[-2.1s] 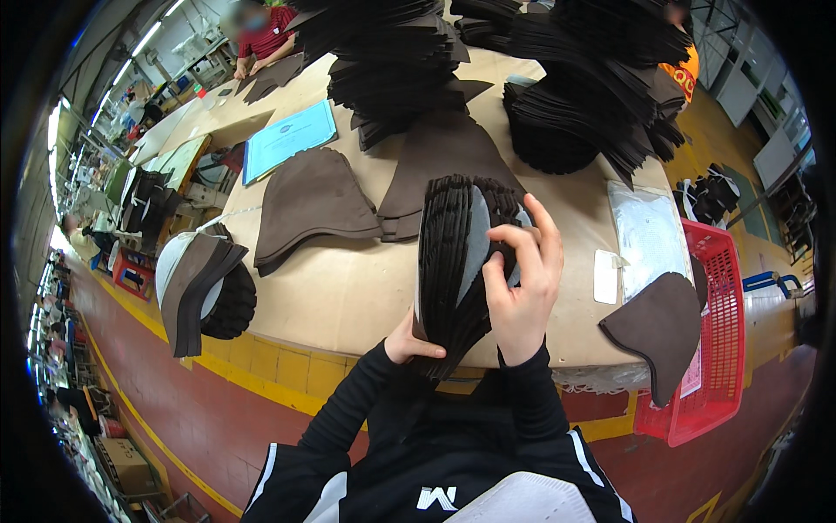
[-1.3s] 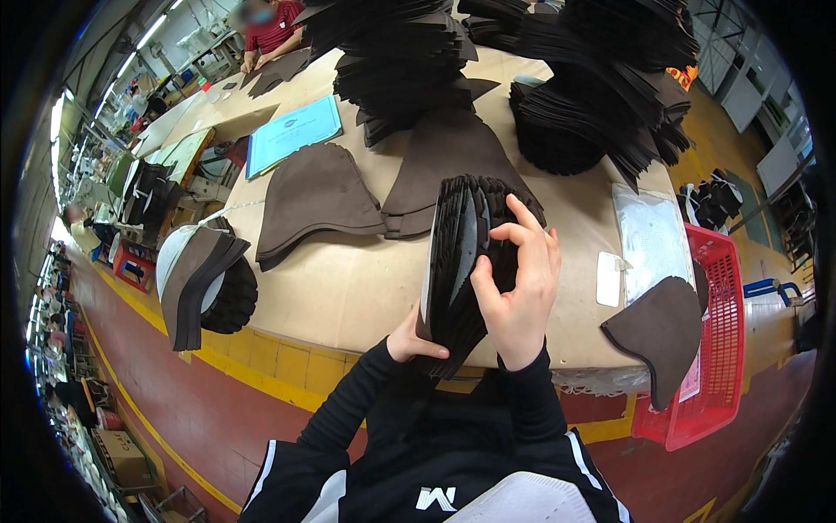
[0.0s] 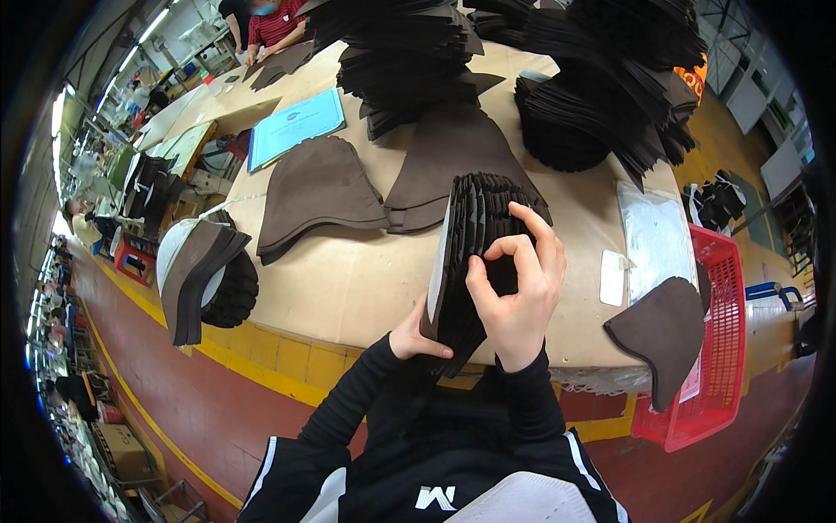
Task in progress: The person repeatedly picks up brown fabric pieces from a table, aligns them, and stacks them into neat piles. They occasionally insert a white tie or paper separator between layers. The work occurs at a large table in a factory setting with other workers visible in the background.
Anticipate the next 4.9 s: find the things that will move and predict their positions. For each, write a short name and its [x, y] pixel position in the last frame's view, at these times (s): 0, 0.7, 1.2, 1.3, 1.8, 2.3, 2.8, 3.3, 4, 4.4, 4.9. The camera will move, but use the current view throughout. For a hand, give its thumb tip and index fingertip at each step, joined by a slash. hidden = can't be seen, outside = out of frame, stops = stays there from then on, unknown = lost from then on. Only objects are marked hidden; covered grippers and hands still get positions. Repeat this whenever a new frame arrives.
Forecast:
stack of brown fabric pieces: [481, 261] [465, 266] [452, 324] [454, 304] [523, 311] [546, 283] [534, 290] [536, 291] [536, 290] [526, 295] [526, 295]
stack of brown fabric pieces: [319, 191] [319, 191] [319, 191] [319, 191] [319, 191] [319, 191] [303, 188] [302, 181] [298, 179] [299, 200] [347, 305]
left hand: [450, 358]/[448, 283] [470, 348]/[458, 270] [420, 371]/[453, 355] [414, 345]/[436, 321] [483, 292]/[478, 265] [496, 297]/[481, 286] [366, 221]/[383, 181] [363, 217]/[378, 195] [368, 210]/[373, 193] [361, 231]/[352, 230] [378, 398]/[381, 351]
right hand: [470, 263]/[497, 259] [459, 291]/[484, 285] [545, 271]/[576, 234] [543, 271]/[570, 236] [575, 282]/[589, 259] [612, 311]/[615, 294] [604, 302]/[626, 284] [601, 302]/[611, 290] [601, 301]/[610, 292] [601, 321]/[632, 301] [397, 339]/[407, 310]

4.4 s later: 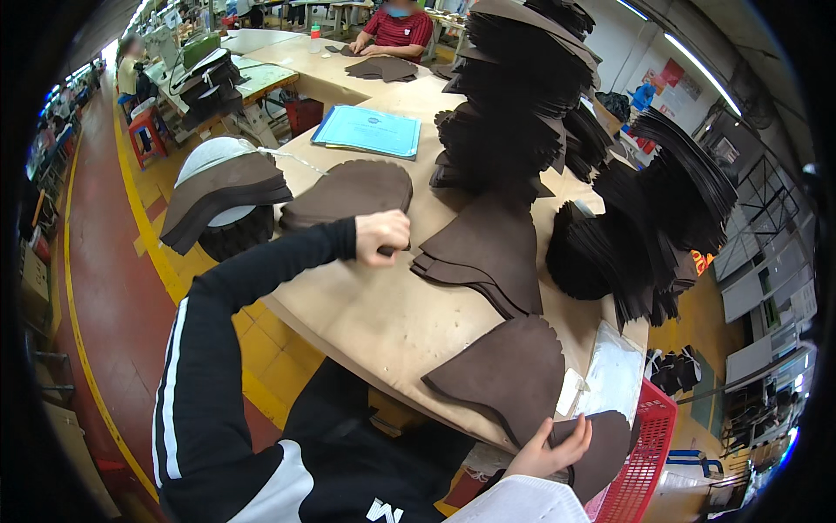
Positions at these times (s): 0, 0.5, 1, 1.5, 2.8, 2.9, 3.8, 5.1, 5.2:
stack of brown fabric pieces: [355, 196] [354, 305] [351, 277] [377, 271] [414, 307] [422, 305] stops
left hand: [391, 255]/[386, 250] [348, 401]/[373, 362] [277, 231]/[311, 214] [332, 293]/[342, 233] [304, 392]/[375, 364] [318, 401]/[375, 372] [377, 394]/[384, 321] stops
right hand: [550, 420]/[581, 413] [380, 360]/[394, 341] [389, 329]/[431, 280] [391, 309]/[439, 262] [444, 333]/[458, 305] [451, 323]/[462, 296] [432, 344]/[477, 298] [434, 337]/[443, 323] [436, 335]/[444, 321]

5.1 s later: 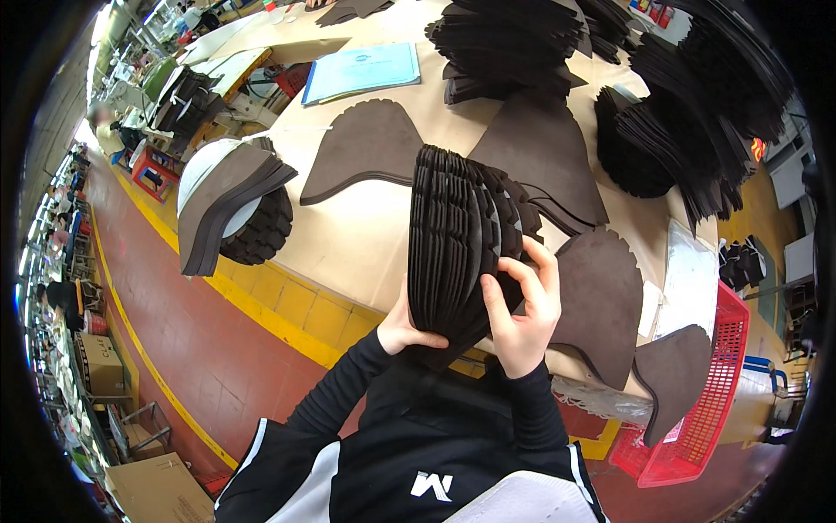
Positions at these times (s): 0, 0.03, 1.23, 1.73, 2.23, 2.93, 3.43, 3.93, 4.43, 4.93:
stack of brown fabric pieces: [464, 246] [464, 244] [468, 239] [472, 237] [475, 237] [474, 228] [405, 274] [394, 274] stops
left hand: [444, 347]/[432, 268] [443, 346]/[432, 267] [446, 343]/[432, 268] [448, 347]/[429, 262] [452, 347]/[429, 260] [456, 340]/[427, 257] [379, 325]/[408, 326] [378, 328]/[394, 325] [384, 327]/[399, 327] [387, 326]/[398, 328]
right hand: [490, 279]/[497, 262] [491, 277]/[497, 259] [481, 271]/[477, 255] [476, 268]/[479, 250] [463, 268]/[467, 256] [445, 268]/[464, 271] [461, 183]/[483, 161] [435, 175]/[451, 160] [441, 172]/[456, 162] [440, 165]/[434, 149]

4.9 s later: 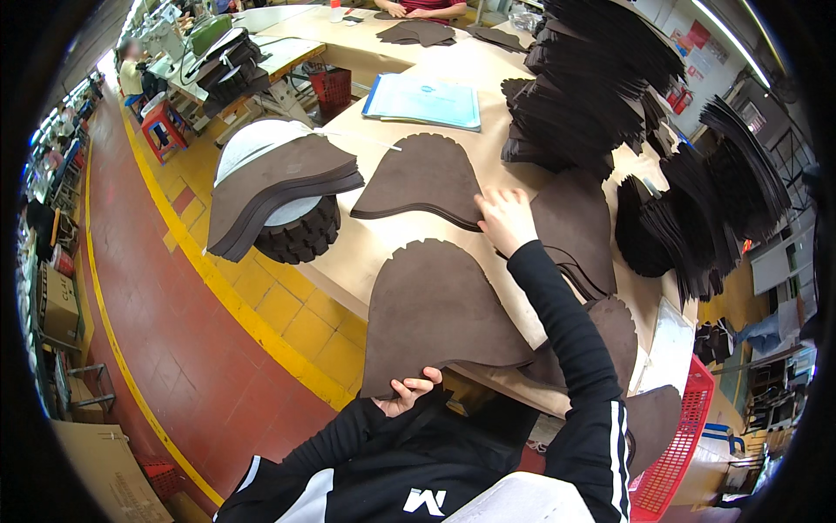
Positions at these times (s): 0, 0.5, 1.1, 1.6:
single brown fabric piece: [423, 175] [425, 175] [423, 175] [421, 201]
left hand: [412, 359]/[426, 362] [412, 359]/[426, 365] [395, 345]/[436, 356] [378, 346]/[387, 331]
right hand: [486, 219]/[485, 203] [480, 225]/[484, 219] [482, 221]/[486, 223] [521, 265]/[504, 250]

